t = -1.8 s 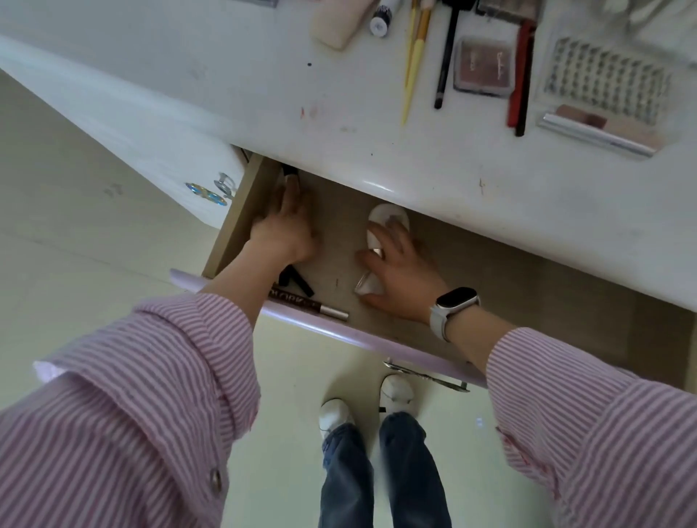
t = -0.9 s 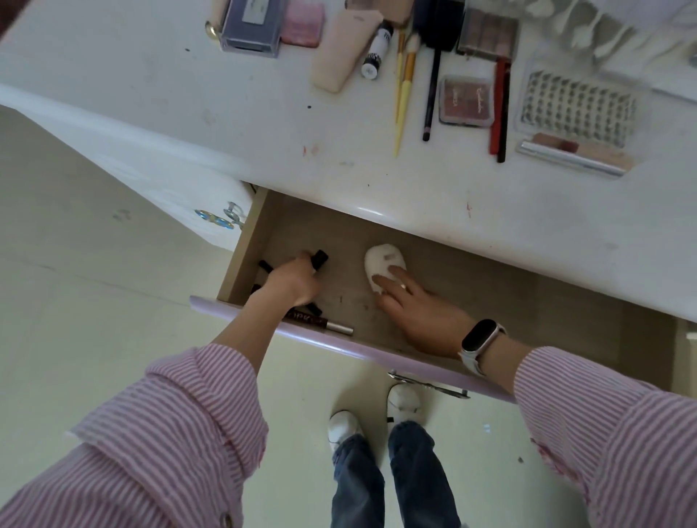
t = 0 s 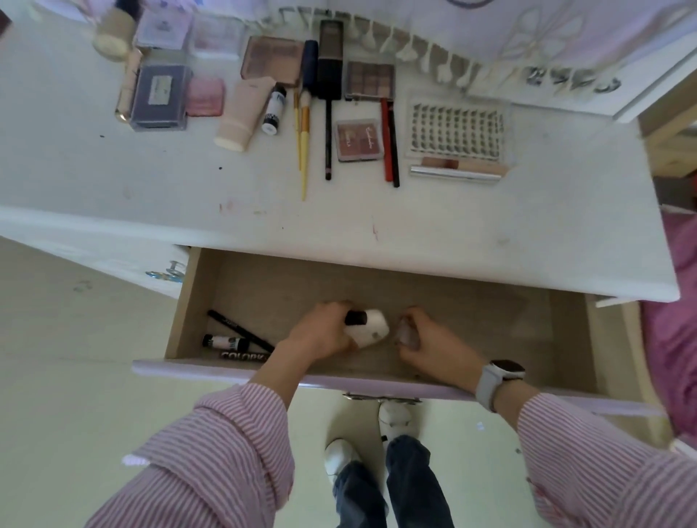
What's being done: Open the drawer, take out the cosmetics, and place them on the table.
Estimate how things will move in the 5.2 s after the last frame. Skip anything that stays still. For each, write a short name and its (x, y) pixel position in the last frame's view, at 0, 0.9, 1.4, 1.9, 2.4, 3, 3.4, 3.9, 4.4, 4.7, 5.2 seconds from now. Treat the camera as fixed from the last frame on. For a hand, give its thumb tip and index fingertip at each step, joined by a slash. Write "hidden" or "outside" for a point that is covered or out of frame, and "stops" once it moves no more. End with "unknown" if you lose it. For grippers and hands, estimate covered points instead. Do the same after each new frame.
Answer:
white oval cosmetic bottle: (367, 329) (568, 170) (566, 141) stops
small beige bottle with black cap: (348, 319) (535, 175) (541, 153) (533, 189) (532, 168) stops
small clear square case: (406, 332) (596, 183) (600, 148) stops
small white tube with black ends: (225, 343) (225, 343) (225, 343) (225, 343) (225, 343) (225, 343) (227, 345) (237, 342) (378, 235) (584, 179) (572, 120)
slim black eyeliner pen: (240, 330) (240, 330) (240, 330) (240, 330) (240, 330) (240, 330) (239, 341) (347, 289) (486, 222) (589, 172) (573, 117)
dark lettered tube with silver cap: (248, 356) (248, 356) (248, 356) (248, 356) (248, 356) (248, 356) (278, 332) (322, 297) (377, 254) (577, 248) (560, 216)
left hand: (360, 341)/(356, 313) (582, 166)/(546, 155) (552, 162)/(544, 124) (542, 192)/(523, 181) (459, 257)/(453, 248) (215, 364)/(172, 343) (195, 363)/(179, 333) (195, 361)/(185, 337) (284, 284)/(276, 254) (445, 248)/(435, 212) (499, 235)/(473, 214)
right hand: (396, 340)/(396, 312) (589, 182)/(600, 158) (609, 175)/(605, 148) (561, 240)/(554, 203) (531, 219)/(529, 187) (280, 346)/(277, 333) (221, 351)/(231, 336) (242, 349)/(247, 348) (373, 252)/(364, 245) (571, 194)/(566, 178) (572, 129)/(564, 115)

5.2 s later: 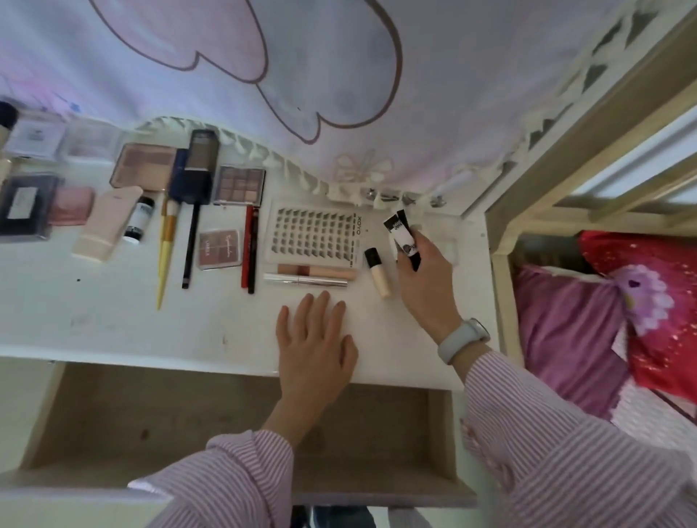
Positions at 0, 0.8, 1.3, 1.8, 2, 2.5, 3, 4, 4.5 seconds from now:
wooden drawer with lilac front: (234, 435) (234, 435) (234, 435) (234, 435) (234, 435) (234, 435) (246, 435) (210, 452) (206, 445)
small white tube with black ends: (402, 236) (406, 266) (374, 311) (366, 297) stops
slim black eyeliner pen: (407, 231) (387, 248) (393, 258) stops
dark lettered tube with silver cap: (402, 319) (389, 272) (393, 277) stops
left hand: (346, 337)/(333, 311) (375, 326)/(362, 299) (335, 331)/(327, 299) (335, 327)/(326, 294) (335, 326)/(325, 292) (242, 431)/(243, 395) (159, 501)/(150, 492) (177, 461)/(165, 364) (160, 475)/(170, 364)
right hand: (401, 245)/(399, 230) (399, 275)/(412, 256) (376, 320)/(388, 300) (361, 325)/(373, 310) (360, 316)/(369, 300) (298, 458)/(300, 430) (304, 494)/(298, 471) (334, 467)/(333, 382) (354, 475)/(352, 377)

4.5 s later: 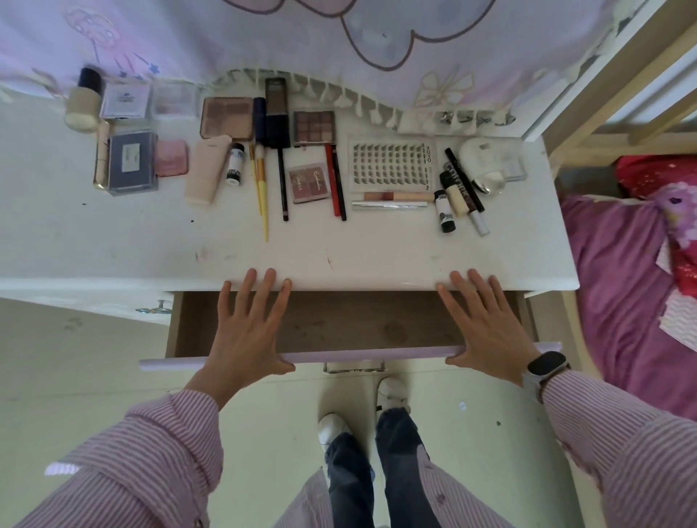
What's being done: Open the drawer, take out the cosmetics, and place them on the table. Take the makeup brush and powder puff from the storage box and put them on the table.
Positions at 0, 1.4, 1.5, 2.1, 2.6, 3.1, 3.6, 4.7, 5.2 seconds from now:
wooden drawer with lilac front: (351, 327) outside outside hidden hidden hidden hidden hidden hidden
left hand: (286, 380)/(282, 287) (199, 327)/(181, 302) (90, 390)/(62, 359) unknown
right hand: (451, 368)/(440, 287) (322, 289)/(304, 281) (237, 306)/(215, 300) unknown

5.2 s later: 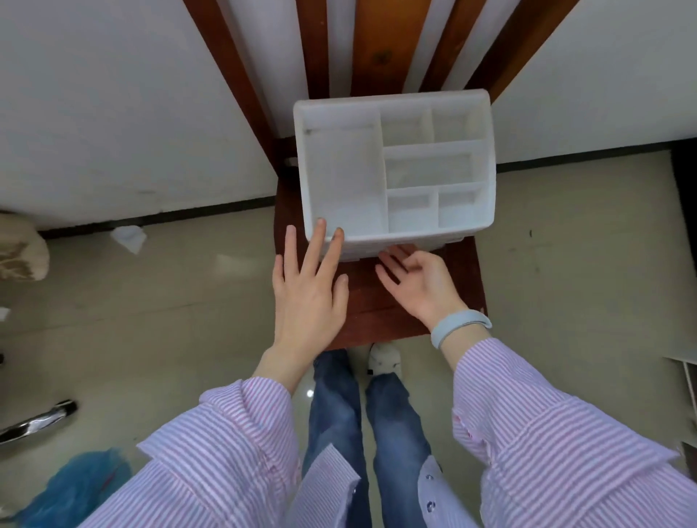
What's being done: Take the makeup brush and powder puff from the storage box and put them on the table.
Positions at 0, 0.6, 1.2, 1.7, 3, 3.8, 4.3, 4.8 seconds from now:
clear plastic organizer drawer: (392, 250) (398, 286) (397, 279) (396, 277) (402, 284) (403, 281) (398, 289) (398, 289)
yellow makeup brush: hidden (413, 293) (413, 293) (426, 301) (363, 322) (354, 347) stops
black makeup pencil: hidden (399, 291) (399, 291) (415, 297) (361, 312) (350, 340) stops
pink lip gloss tube: hidden (359, 280) (347, 285) (339, 289) hidden hidden hidden hidden
pink powder puff: hidden (382, 253) (382, 253) (382, 253) (382, 253) (382, 253) (377, 253) (387, 285)
left hand: (341, 276)/(337, 231) (340, 294)/(342, 257) (375, 301)/(363, 288) (408, 298)/(392, 296) (357, 295)/(358, 292) (328, 350)/(342, 337) stops
right hand: (398, 267)/(395, 242) (412, 333)/(407, 317) (428, 306)/(411, 316) (429, 310)/(409, 319) (429, 311)/(411, 321) (428, 313)/(416, 324) (387, 288)/(370, 253) (422, 288)/(413, 254)

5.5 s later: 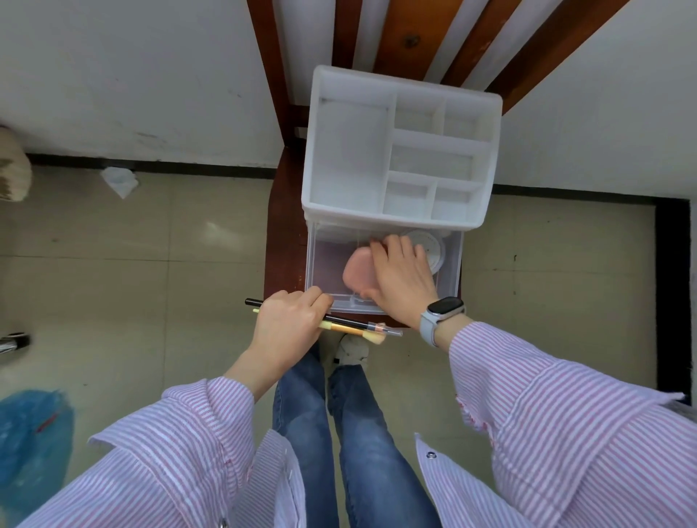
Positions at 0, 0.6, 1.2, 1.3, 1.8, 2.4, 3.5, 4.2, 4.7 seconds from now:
clear plastic organizer drawer: (381, 270) (381, 270) (381, 270) (381, 270) (381, 270) (388, 255) (380, 285) hidden hidden
yellow makeup brush: (323, 324) (321, 320) (319, 316) (319, 316) (321, 316) (332, 313) (196, 426) outside outside
black makeup pencil: (323, 318) (321, 314) (319, 309) (319, 309) (321, 310) (330, 305) (196, 410) outside outside
pink lip gloss tube: hidden hidden hidden hidden hidden hidden (235, 484) outside outside
pink powder puff: (367, 271) (390, 280) (383, 278) (379, 278) (406, 278) (417, 310) (363, 359) outside outside
round clear powder jar: (423, 253) (408, 259) (389, 260) (387, 259) (404, 259) hidden (360, 393) outside outside
left hand: (299, 325)/(316, 316) (308, 324)/(316, 313) (304, 321)/(313, 309) (305, 320)/(314, 309) (309, 317)/(320, 302) (325, 315)/(329, 300) (235, 402)/(227, 429) outside outside
right hand: (364, 284)/(373, 239) (389, 279)/(402, 263) (373, 288)/(393, 261) (370, 288)/(390, 257) (398, 287)/(407, 238) (406, 321)/(413, 274) (360, 365)/(357, 327) outside outside

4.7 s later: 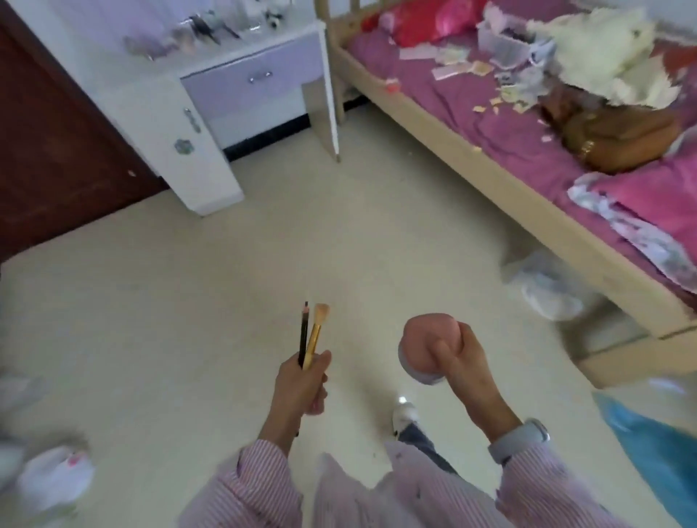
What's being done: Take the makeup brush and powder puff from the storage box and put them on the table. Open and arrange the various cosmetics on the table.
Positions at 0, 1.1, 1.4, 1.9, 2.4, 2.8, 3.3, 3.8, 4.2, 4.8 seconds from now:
yellow makeup brush: (311, 348) (120, 98) (101, 61) (107, 66) (125, 61) stops
black makeup pencil: (302, 354) (116, 102) (97, 65) (102, 68) (123, 63) (115, 64) (121, 60) stops
pink lip gloss tube: (317, 401) (137, 120) (116, 80) hidden hidden hidden (108, 50) stops
pink powder puff: (431, 342) (172, 75) (145, 46) (128, 47) (129, 54) (130, 56) (125, 47) (130, 74) (123, 73) (115, 74)
round clear powder jar: (420, 365) (177, 90) (150, 60) (130, 58) (129, 63) (130, 65) (121, 55) stops
left hand: (328, 353)/(325, 366) (132, 101)/(134, 107) (110, 64)/(112, 69) (107, 64)/(107, 68) (125, 66)/(123, 59) (113, 64)/(115, 60) (114, 60)/(114, 51) (110, 73)/(118, 77) (112, 63)/(122, 76) (106, 79)/(107, 82)
right hand: (432, 340)/(439, 321) (169, 71)/(172, 67) (142, 43)/(143, 40) (125, 44)/(132, 45) (127, 53)/(134, 49) (128, 54)/(137, 53) (126, 42)/(131, 44) (134, 66)/(140, 72) (128, 71)/(135, 72) (118, 70)/(118, 68)

